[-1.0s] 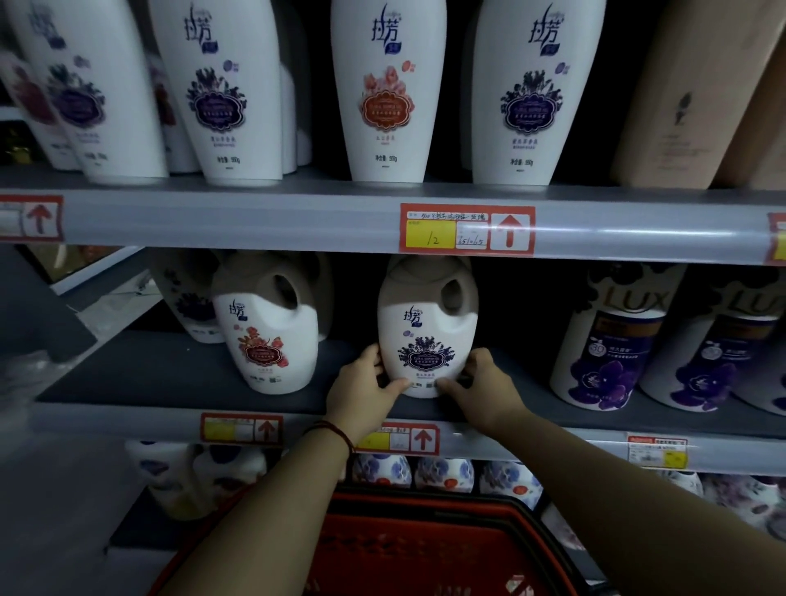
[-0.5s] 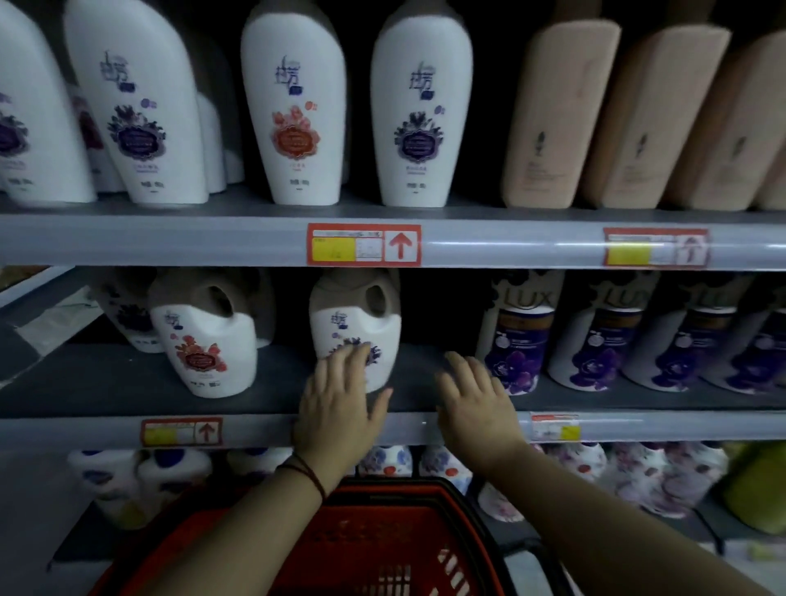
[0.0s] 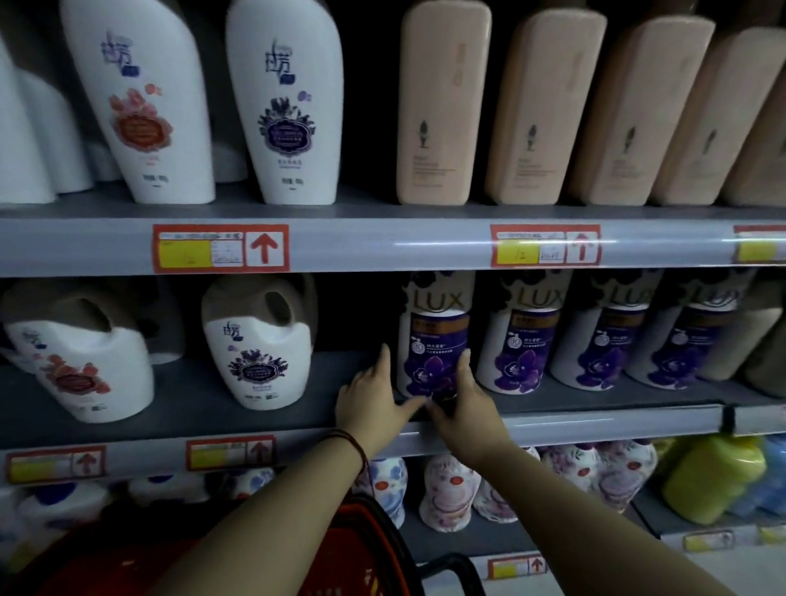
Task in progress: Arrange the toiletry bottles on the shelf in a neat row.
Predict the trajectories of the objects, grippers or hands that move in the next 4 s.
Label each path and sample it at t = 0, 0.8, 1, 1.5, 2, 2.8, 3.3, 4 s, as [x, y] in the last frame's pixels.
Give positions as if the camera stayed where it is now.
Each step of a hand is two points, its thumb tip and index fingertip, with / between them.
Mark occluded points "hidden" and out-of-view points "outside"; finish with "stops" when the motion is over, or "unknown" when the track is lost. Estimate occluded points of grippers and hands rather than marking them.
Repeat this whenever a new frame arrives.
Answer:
left hand: [426, 394]/[384, 340] [498, 394]/[493, 342] [510, 395]/[481, 334] [512, 397]/[482, 336] [412, 388]/[391, 344] [395, 336]/[403, 298] [293, 169]/[210, 86] [279, 164]/[230, 90]
right hand: [431, 400]/[467, 341] [524, 395]/[542, 369] [515, 385]/[554, 330] [516, 378]/[555, 329] [454, 395]/[470, 338] [409, 385]/[403, 334] [325, 170]/[365, 100] [303, 178]/[344, 80]

